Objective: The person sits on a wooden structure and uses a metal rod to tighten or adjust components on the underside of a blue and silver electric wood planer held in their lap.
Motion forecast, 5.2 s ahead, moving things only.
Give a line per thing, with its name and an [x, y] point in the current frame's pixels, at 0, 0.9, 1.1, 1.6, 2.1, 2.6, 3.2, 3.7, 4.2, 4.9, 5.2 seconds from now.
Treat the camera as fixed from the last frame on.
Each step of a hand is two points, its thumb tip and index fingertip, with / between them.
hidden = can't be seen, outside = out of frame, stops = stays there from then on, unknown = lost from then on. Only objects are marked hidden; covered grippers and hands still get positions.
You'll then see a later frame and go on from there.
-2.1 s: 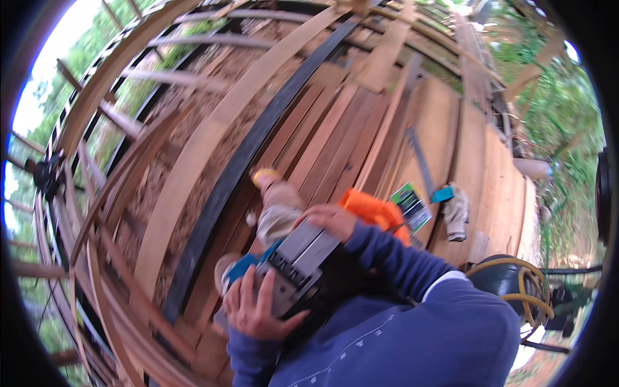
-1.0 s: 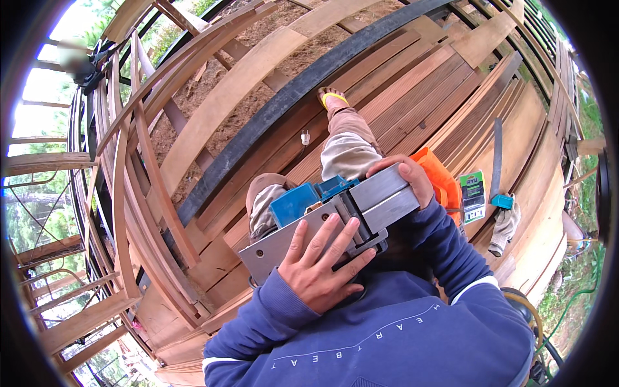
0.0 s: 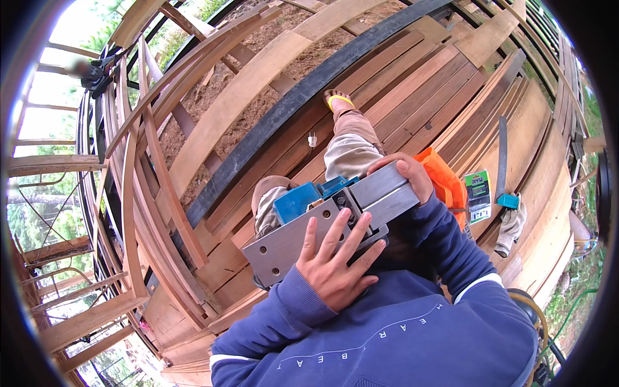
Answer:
blue and silver electric planer: [327, 219] [328, 215] [331, 215] [330, 211] [326, 219] [325, 224] [326, 223] [324, 222] [312, 231] stops
T-handle metal rod wrench: [462, 215] [462, 215] [462, 215] [442, 217] [486, 219] [539, 163] [452, 155] [428, 130] [422, 131] [357, 102] [360, 72]
left hand: [372, 282]/[381, 246] [338, 276]/[356, 256] [341, 277]/[355, 257] [340, 270]/[345, 247] [358, 269]/[365, 237] [362, 269]/[378, 246] [367, 268]/[381, 244] [368, 269]/[381, 242] [308, 174]/[260, 101] outside [283, 81]/[237, 42]
right hand: [402, 161]/[375, 168] [411, 163]/[392, 164] [487, 171]/[486, 172] [433, 223]/[441, 221] [514, 180]/[494, 188] unknown

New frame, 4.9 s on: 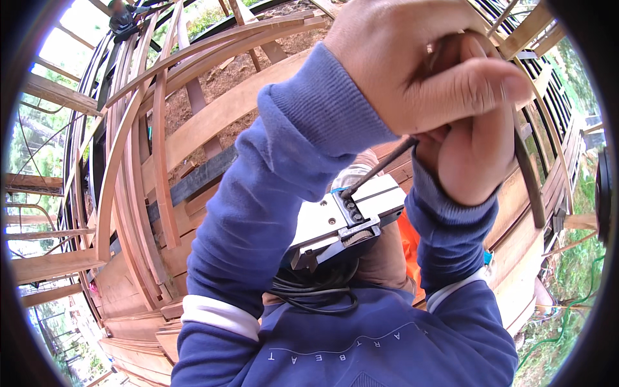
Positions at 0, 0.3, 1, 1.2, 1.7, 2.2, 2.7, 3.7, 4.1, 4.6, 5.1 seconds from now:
blue and silver electric planer: [334, 221] [334, 221] [341, 256] [340, 253] [337, 250] [335, 250] [333, 251] [398, 301] stops
T-handle metal rod wrench: [411, 143] [411, 117] [461, 238] [464, 242] [467, 224] [457, 242] [461, 232] [503, 160] [531, 212] [513, 205] [530, 229]
left hand: [542, 156]/[507, 60] [366, 103]/[334, 50] [336, 292]/[343, 233] [342, 289]/[353, 232] [350, 296]/[368, 255] [349, 294]/[366, 255] [352, 293]/[368, 255] [531, 101]/[485, 51] [523, 108]/[461, 94] [447, 57]/[406, 91] [458, 71]/[420, 105]
right hand: [472, 66]/[441, 40] [464, 7]/[433, 31] [584, 204]/[553, 207] [577, 218]/[553, 216] [579, 185]/[553, 182] [588, 245]/[545, 232] [585, 216]/[559, 122] [493, 132]/[479, 100] [544, 233]/[545, 190] [528, 290]/[499, 273] [531, 316]/[495, 297]

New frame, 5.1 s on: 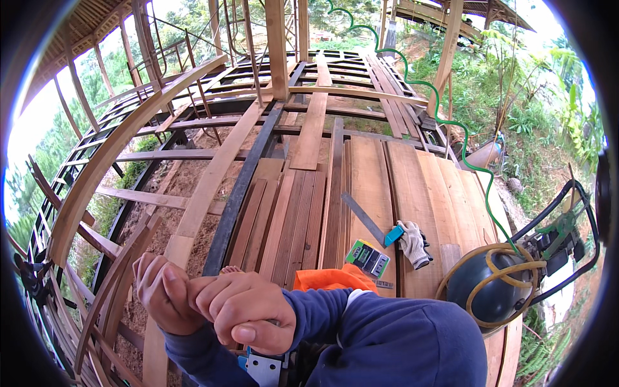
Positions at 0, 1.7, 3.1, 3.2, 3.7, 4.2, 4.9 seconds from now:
blue and silver electric planer: [263, 368] [260, 355] [269, 354] [268, 354] [266, 354] [265, 354] [281, 352]
T-handle metal rod wrench: [208, 308] [212, 320] [264, 314] [263, 318] [254, 320] [240, 329] [229, 330]
left hand: [167, 267]/[181, 286] outside/[232, 374] [296, 375]/[302, 358] [297, 376]/[301, 359] [297, 374]/[299, 360] [295, 374]/[298, 359] [169, 306]/[197, 271]
right hand: [243, 333]/[231, 339] [198, 271]/[184, 287] [271, 250]/[223, 243] [269, 259]/[220, 255] [247, 263]/[203, 259] [216, 282]/[180, 265] [247, 269]/[186, 282]

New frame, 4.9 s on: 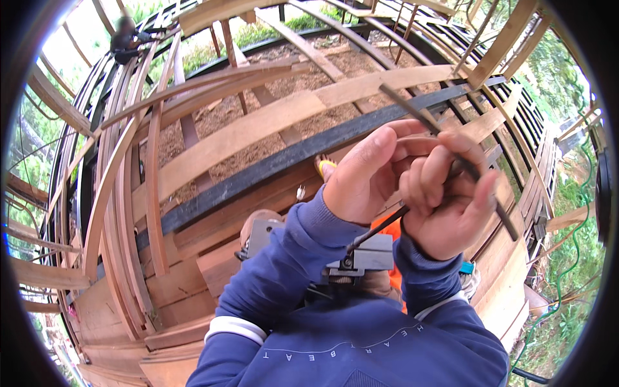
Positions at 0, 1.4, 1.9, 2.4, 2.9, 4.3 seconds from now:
T-handle metal rod wrench: [411, 205] [402, 147] [394, 101] [429, 204] [429, 209] [416, 134]
left hand: [373, 126]/[422, 132] [355, 59]/[377, 81] [363, 106]/[390, 109] [377, 245]/[380, 234] [378, 250]/[388, 242] [405, 76]/[443, 97]
right hand: [505, 181]/[447, 130] [441, 121]/[430, 94] [447, 131]/[433, 95] [452, 134]/[442, 121] [483, 166]/[480, 124] [444, 147]/[450, 123]

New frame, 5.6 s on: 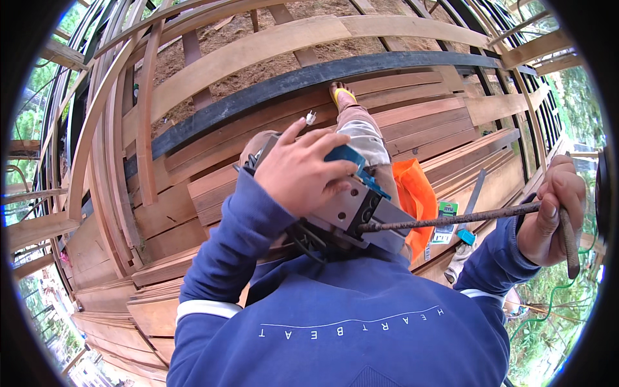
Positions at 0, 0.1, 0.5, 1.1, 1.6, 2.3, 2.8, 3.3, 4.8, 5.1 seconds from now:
blue and silver electric planer: [334, 198] [336, 195] [340, 185] stops
T-handle metal rod wrench: [469, 218] [472, 220] [481, 214] [491, 233] [475, 227] [471, 217] [477, 203] [475, 194] [472, 198] [472, 199]
left hand: [345, 185]/[351, 168] [348, 178]/[354, 164] [350, 170]/[358, 153] [367, 194]/[365, 160] [367, 189]/[363, 160] stops
right hand: [549, 203]/[557, 172] [555, 210]/[564, 176] [559, 216]/[564, 188] [578, 247]/[585, 237] [565, 248]/[573, 231] [555, 228]/[561, 199] [572, 220]/[586, 214] [484, 189]/[474, 167] [486, 198]/[486, 183] [487, 200]/[481, 186]

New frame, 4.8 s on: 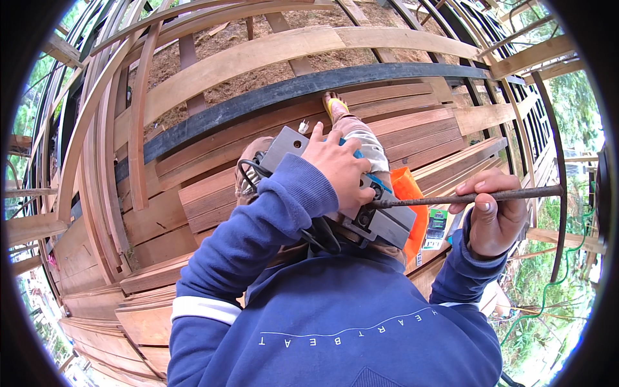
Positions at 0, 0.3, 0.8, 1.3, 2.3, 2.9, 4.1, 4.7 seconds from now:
blue and silver electric planer: [337, 190] [337, 190] [344, 197] [342, 198] [335, 199] [345, 195] [351, 199] [351, 197]
T-handle metal rod wrench: [469, 198] [469, 200] [482, 208] [457, 235] [448, 244] [448, 244] [439, 241] [441, 241]
left hand: [366, 191]/[362, 167] [366, 192]/[362, 168] [347, 200]/[361, 162] [300, 225]/[349, 166] [291, 214]/[341, 161] [354, 212]/[366, 203] [351, 209]/[355, 203] [351, 212]/[357, 207]
right hand: [483, 198]/[481, 185] [483, 199]/[477, 188] [518, 181]/[508, 181] [441, 242]/[442, 241] [433, 252]/[438, 256] [434, 252]/[438, 258] [426, 246]/[431, 252] [428, 247]/[432, 253]

